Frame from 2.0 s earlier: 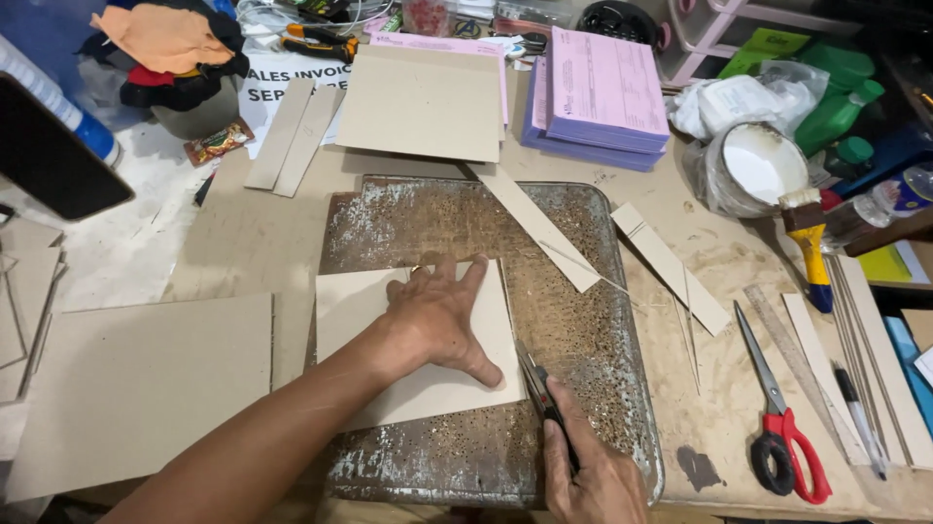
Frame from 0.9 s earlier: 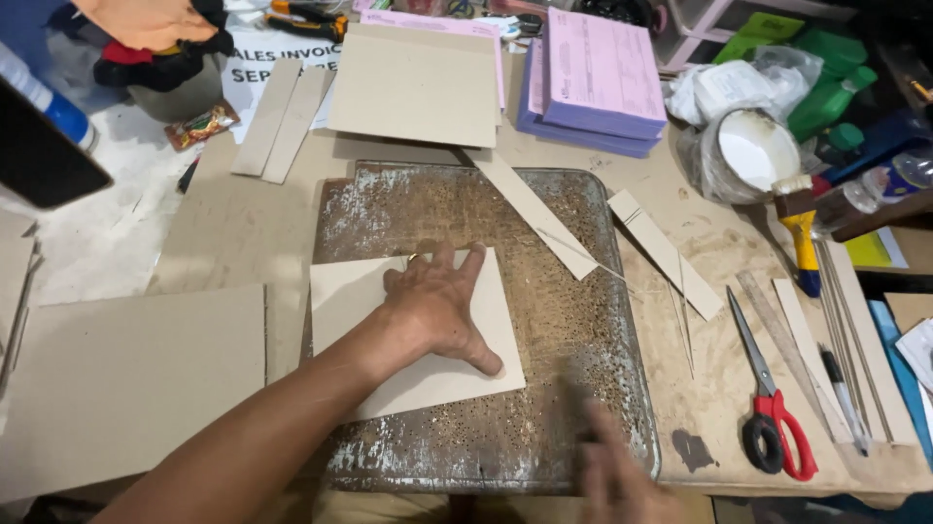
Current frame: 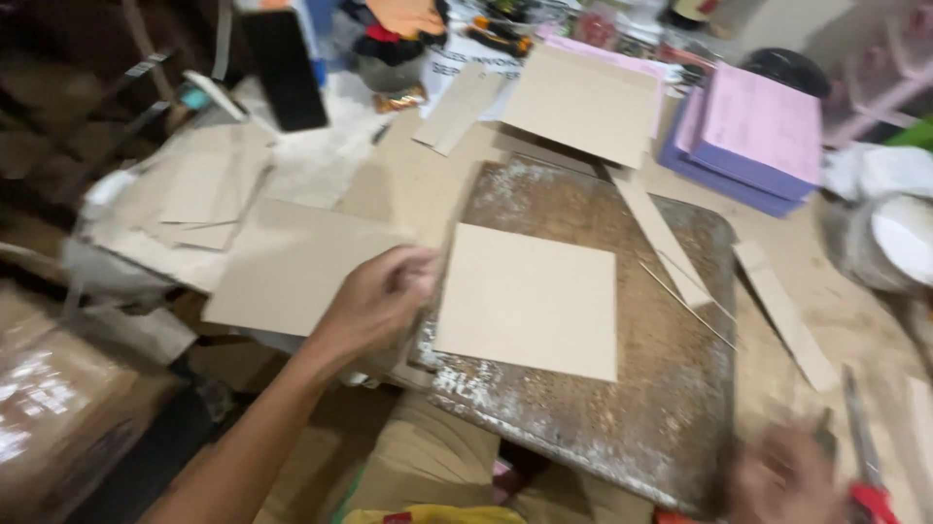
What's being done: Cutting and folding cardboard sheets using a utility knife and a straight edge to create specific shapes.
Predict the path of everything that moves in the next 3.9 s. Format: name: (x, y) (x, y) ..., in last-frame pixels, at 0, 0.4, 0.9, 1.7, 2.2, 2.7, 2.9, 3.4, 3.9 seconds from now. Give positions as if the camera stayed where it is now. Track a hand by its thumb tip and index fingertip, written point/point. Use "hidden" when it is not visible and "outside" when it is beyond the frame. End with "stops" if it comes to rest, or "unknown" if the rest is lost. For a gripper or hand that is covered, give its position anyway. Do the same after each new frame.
utility knife: (821, 441) (812, 498) (812, 498) (812, 498) hidden hidden hidden hidden hidden
cardboard sheet with pencil mark: (528, 301) (528, 301) (528, 295) (520, 294) (319, 217) (292, 238) (299, 236) (316, 232) (320, 233)
trimmed cardboard sheet: hidden hidden (507, 349) (502, 337) (299, 215) (275, 232) (285, 231) (297, 228) (300, 230)
left hand: (427, 283)/(441, 254) (437, 317)/(427, 273) (426, 294)/(418, 249) (442, 301)/(425, 246) (209, 219)/(197, 186) (213, 230)/(208, 205) (224, 229)/(213, 216) (154, 195)/(162, 260) (188, 206)/(209, 216)
right hand: (744, 445)/(767, 426) (623, 346)/(633, 317) (625, 331)/(651, 294) (587, 340)/(632, 308) (392, 240)/(390, 222) (346, 240)/(396, 206) (372, 232)/(406, 251) (389, 233)/(410, 254) (385, 230)/(406, 234)

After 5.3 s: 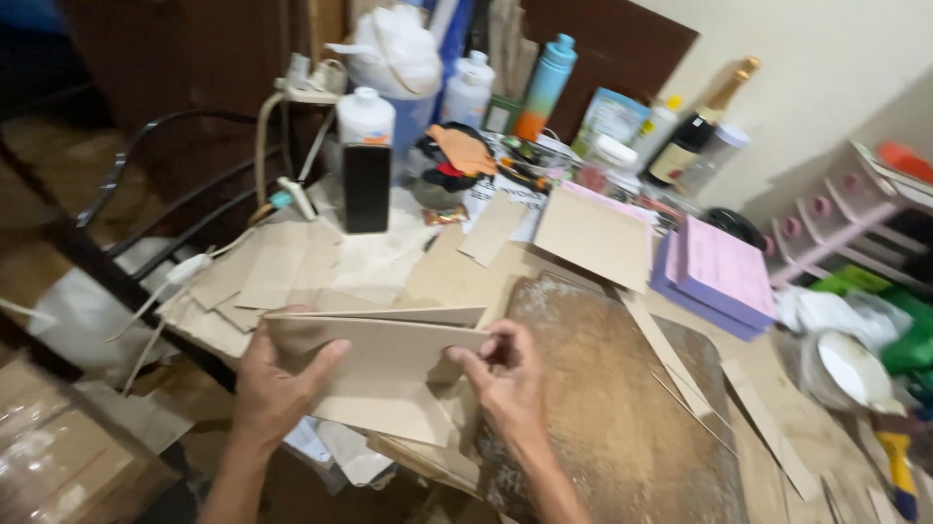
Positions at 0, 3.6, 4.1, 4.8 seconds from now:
cardboard sheet with pencil mark: (379, 358) hidden hidden (589, 460)
trimmed cardboard sheet: (391, 319) (601, 219) stops
plain cardboard sheet: (382, 410) (417, 386) (418, 380) (567, 457)
left hand: (340, 346)/(318, 316) (371, 355)/(341, 345) (374, 348)/(338, 342) (473, 415)/(486, 405)

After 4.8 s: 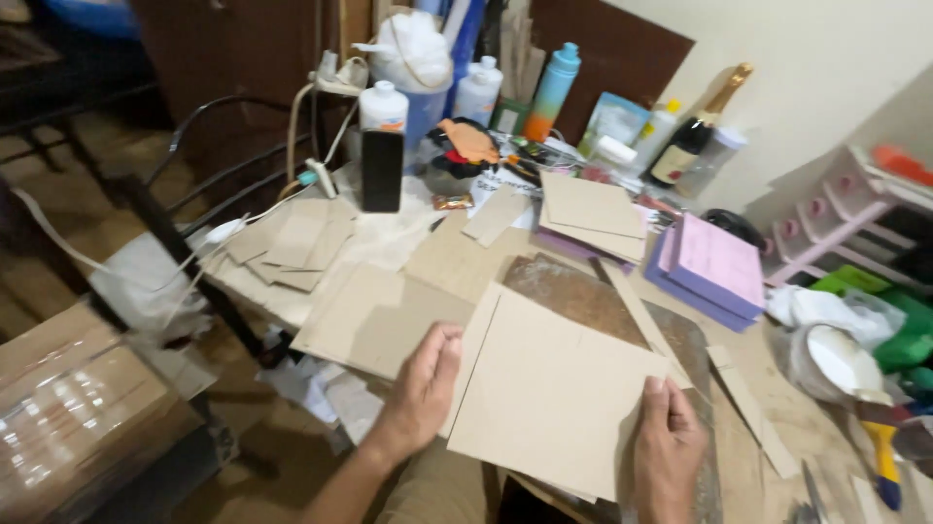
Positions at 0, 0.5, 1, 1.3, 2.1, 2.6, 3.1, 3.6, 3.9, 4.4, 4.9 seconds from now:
cardboard sheet with pencil mark: (557, 396) (608, 353) (630, 344) (622, 353) (628, 359) (618, 374) (635, 331) (625, 344) (617, 389) (636, 419) (625, 393)
plain cardboard sheet: (536, 390) (605, 356) (631, 342) (622, 351) (629, 357) (619, 371) (635, 328) (626, 342) (617, 387) (636, 416) (625, 393)
left hand: (454, 341)/(468, 341) (531, 383)/(528, 353) (610, 335)/(594, 308) (612, 333)/(581, 315) (603, 339)/(594, 312) (592, 347)/(575, 322) (592, 317)/(584, 296) (600, 326)/(585, 303) (589, 372)/(559, 300) (584, 406)/(569, 343) (591, 359)/(575, 300)
right hand: (658, 384)/(650, 373) (648, 444)/(641, 445) (656, 372)/(666, 354) (650, 373)/(656, 351) (652, 373)/(655, 357) (648, 390)/(645, 380) (655, 370)/(654, 366) (650, 372)/(645, 366) (647, 417)/(636, 403) (646, 460)/(635, 445) (656, 395)/(655, 385)

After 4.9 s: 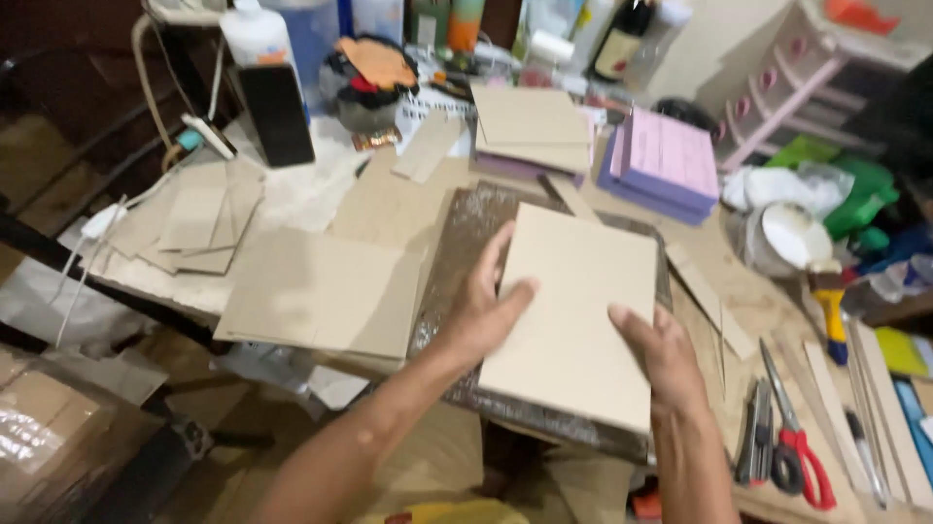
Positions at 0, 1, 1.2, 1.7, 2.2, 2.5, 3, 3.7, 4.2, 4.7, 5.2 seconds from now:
utility knife: (755, 432) (755, 432) (755, 432) (755, 432) (755, 432) (755, 432) (755, 432) (755, 432) (755, 432) (747, 414) (674, 349)
cardboard sheet with pencil mark: (574, 314) (522, 288) (419, 222) (344, 235) (485, 287) (516, 302) (507, 298) (494, 293) (509, 295) stops
plain cardboard sheet: (574, 314) (522, 288) (419, 219) (343, 232) (485, 287) (518, 303) (508, 298) (495, 294) (510, 295) stops
left hand: (531, 288)/(510, 225) (475, 270)/(458, 214) (377, 227)/(358, 184) (291, 249)/(282, 221) (474, 255)/(495, 221) (524, 273)/(552, 247) (517, 271)/(533, 243) (548, 333)/(543, 278) (564, 339)/(560, 263) (566, 338)/(559, 259) (568, 331)/(564, 254)
right hand: (606, 310)/(608, 298) (545, 289)/(551, 282) (432, 262)/(442, 277) (383, 265)/(410, 284) (471, 342)/(476, 335) (485, 398)/(476, 369) (512, 358)/(521, 344) (751, 424)/(744, 417) (806, 439)/(817, 434) (738, 439)/(775, 420) (667, 370)/(681, 341)

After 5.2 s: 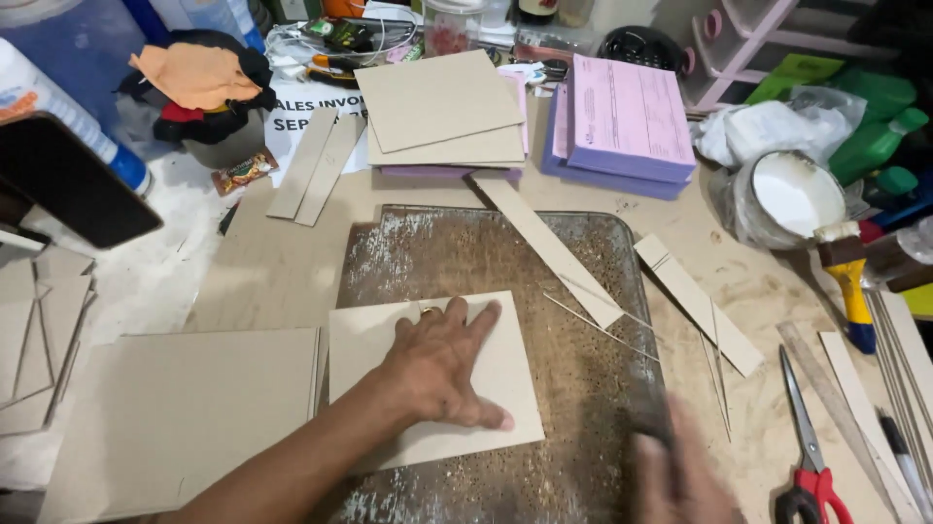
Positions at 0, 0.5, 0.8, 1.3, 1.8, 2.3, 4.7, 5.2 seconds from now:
utility knife: (655, 422) (528, 339) (526, 339) (524, 342) (557, 473) (591, 490) (580, 414) (531, 338)
right hand: (650, 442)/(665, 392) (534, 363)/(544, 317) (528, 365)/(541, 317) (535, 361)/(536, 322) outside/(559, 481) outside/(593, 489) (572, 442)/(577, 388) (536, 367)/(546, 319)

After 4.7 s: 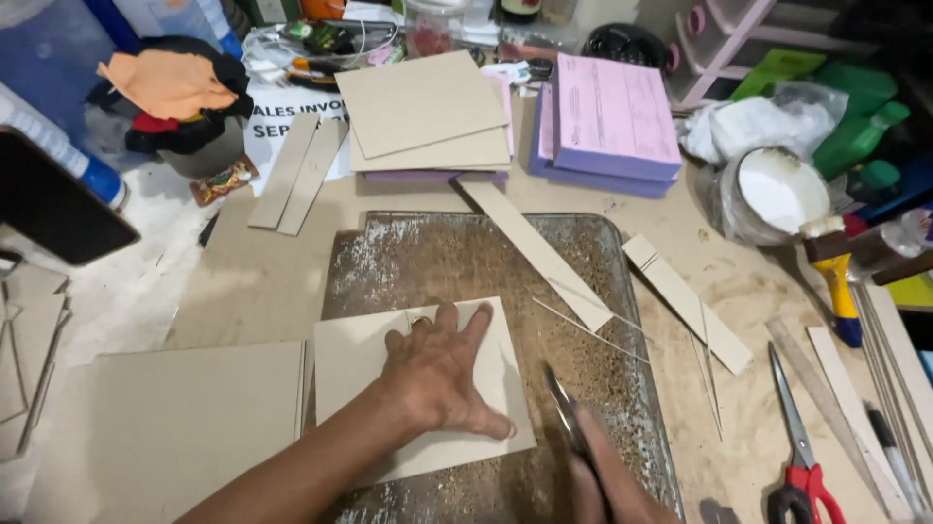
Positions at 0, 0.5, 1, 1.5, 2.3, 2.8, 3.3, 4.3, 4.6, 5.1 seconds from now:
utility knife: (569, 419) (520, 342) (515, 339) (526, 388) (597, 452) (541, 419) (583, 393) (515, 339) (507, 339) (597, 393)
right hand: (561, 448)/(566, 393) (526, 370)/(535, 321) (520, 368)/(529, 319) (532, 410)/(526, 360) (603, 509)/(610, 449) (551, 460)/(555, 402) (580, 439)/(596, 377) (521, 371)/(528, 319) (514, 363)/(515, 324) (592, 414)/(598, 361)

